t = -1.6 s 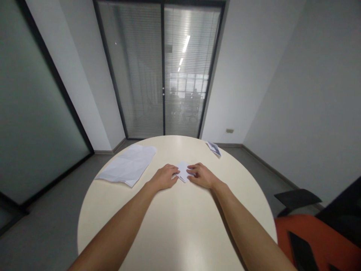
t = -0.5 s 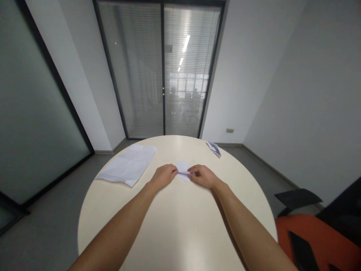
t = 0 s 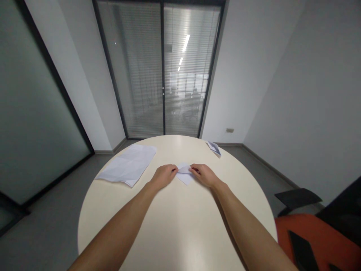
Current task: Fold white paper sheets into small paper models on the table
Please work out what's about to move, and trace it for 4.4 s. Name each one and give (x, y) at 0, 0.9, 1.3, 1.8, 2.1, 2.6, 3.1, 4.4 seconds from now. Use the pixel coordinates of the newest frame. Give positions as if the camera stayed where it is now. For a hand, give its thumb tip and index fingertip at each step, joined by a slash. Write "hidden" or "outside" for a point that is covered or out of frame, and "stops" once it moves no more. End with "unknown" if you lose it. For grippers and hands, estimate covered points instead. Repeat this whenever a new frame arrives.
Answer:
folded white paper boat: (184, 174) (185, 173) (185, 174) (184, 174) (184, 175) (186, 176) (187, 178) (186, 181)
right hand: (190, 169)/(189, 172) (192, 169)/(188, 162) (192, 171)/(186, 166) (192, 172)/(185, 170) (191, 173)/(185, 171) (195, 172)/(191, 171) (196, 169)/(195, 170) (188, 170)/(187, 163)

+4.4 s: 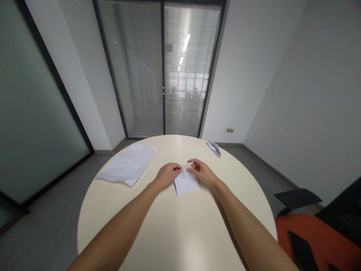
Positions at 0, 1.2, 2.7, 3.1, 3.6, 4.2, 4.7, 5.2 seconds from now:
folded white paper boat: (186, 181) (185, 168) (188, 177) (188, 177) (189, 176) (186, 173) (184, 171) (184, 169)
left hand: (180, 171)/(182, 171) (173, 170)/(179, 169) (181, 183)/(185, 180) (182, 183)/(187, 179) (182, 182)/(187, 180) (178, 180)/(182, 176) (178, 178)/(181, 175) (179, 174)/(180, 175)
right hand: (188, 170)/(187, 163) (197, 172)/(191, 170) (190, 174)/(185, 171) (194, 174)/(191, 175) (197, 172)/(193, 173) (198, 173)/(191, 173) (195, 178)/(188, 174) (192, 176)/(191, 175)

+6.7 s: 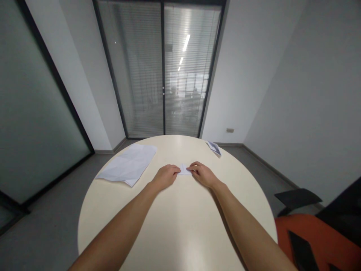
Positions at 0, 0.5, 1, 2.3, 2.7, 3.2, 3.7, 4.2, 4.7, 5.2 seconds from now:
left hand: (177, 173)/(182, 172) (177, 174)/(182, 174) (181, 177)/(184, 172) (181, 179)/(182, 170) (179, 175)/(182, 170) (177, 175)/(182, 169) (177, 175)/(182, 169) (178, 175)/(183, 170) (181, 178)/(183, 171) (180, 178)/(184, 172)

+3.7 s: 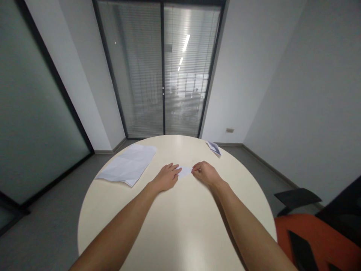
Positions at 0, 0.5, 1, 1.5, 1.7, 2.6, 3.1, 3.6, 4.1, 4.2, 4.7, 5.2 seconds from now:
left hand: (177, 175)/(182, 169) (178, 175)/(183, 170) (181, 178)/(183, 171) (180, 177)/(184, 172) (180, 177)/(184, 172) (177, 168)/(178, 160) (177, 168)/(180, 162) (180, 171)/(184, 168) (181, 178)/(186, 178) (183, 179)/(186, 179) (181, 178)/(183, 174) (180, 176)/(183, 172)
right hand: (193, 171)/(192, 173) (189, 174)/(185, 174) (192, 173)/(189, 173) (187, 174)/(184, 174) (187, 174)/(184, 173) (189, 168)/(185, 166) (190, 167)/(185, 163) (191, 170)/(185, 168) (189, 172)/(185, 172) (188, 174)/(184, 172) (186, 180)/(182, 170) (184, 181)/(182, 169)

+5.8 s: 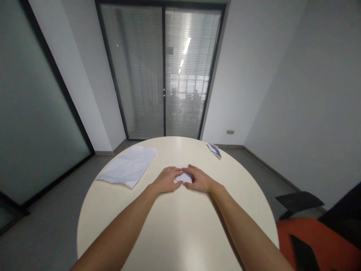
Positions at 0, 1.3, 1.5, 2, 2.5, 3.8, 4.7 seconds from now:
folded white paper boat: (183, 178) (183, 175) (182, 175) (183, 173) (184, 171) (183, 165) (182, 167)
left hand: (182, 182)/(185, 175) (181, 182)/(182, 172) (181, 182)/(182, 169) (180, 170)/(182, 164) (181, 167)/(183, 167) (171, 158)/(171, 159) (166, 162)/(166, 160)
right hand: (184, 185)/(180, 170) (184, 181)/(182, 172) (185, 180)/(183, 171) (186, 171)/(184, 163) (186, 167)/(184, 167) (196, 160)/(196, 157) (199, 165)/(194, 163)

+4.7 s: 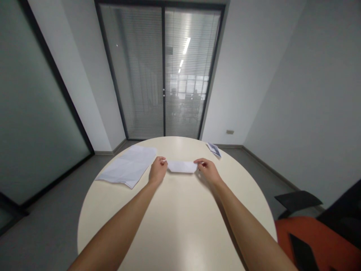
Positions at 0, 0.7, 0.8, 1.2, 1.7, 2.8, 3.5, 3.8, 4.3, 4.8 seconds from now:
folded white paper boat: (182, 167) (185, 173) (185, 173) (182, 173) (183, 174) (183, 174) (186, 174) (186, 175) (186, 175) (184, 178)
left hand: (166, 162)/(166, 160) (180, 175)/(182, 172) (180, 175)/(181, 173) (179, 175)/(182, 172) (180, 176)/(183, 173) (180, 175)/(182, 174) (181, 178)/(184, 178) (183, 176)/(184, 172) (184, 178)/(187, 172) (182, 173)/(183, 169)
right hand: (199, 165)/(194, 163) (198, 171)/(193, 170) (197, 170)/(191, 169) (186, 177)/(180, 176) (187, 176)/(184, 176) (188, 176)/(184, 175) (195, 172)/(191, 170) (194, 171)/(191, 164) (194, 172)/(188, 162) (190, 176)/(185, 166)

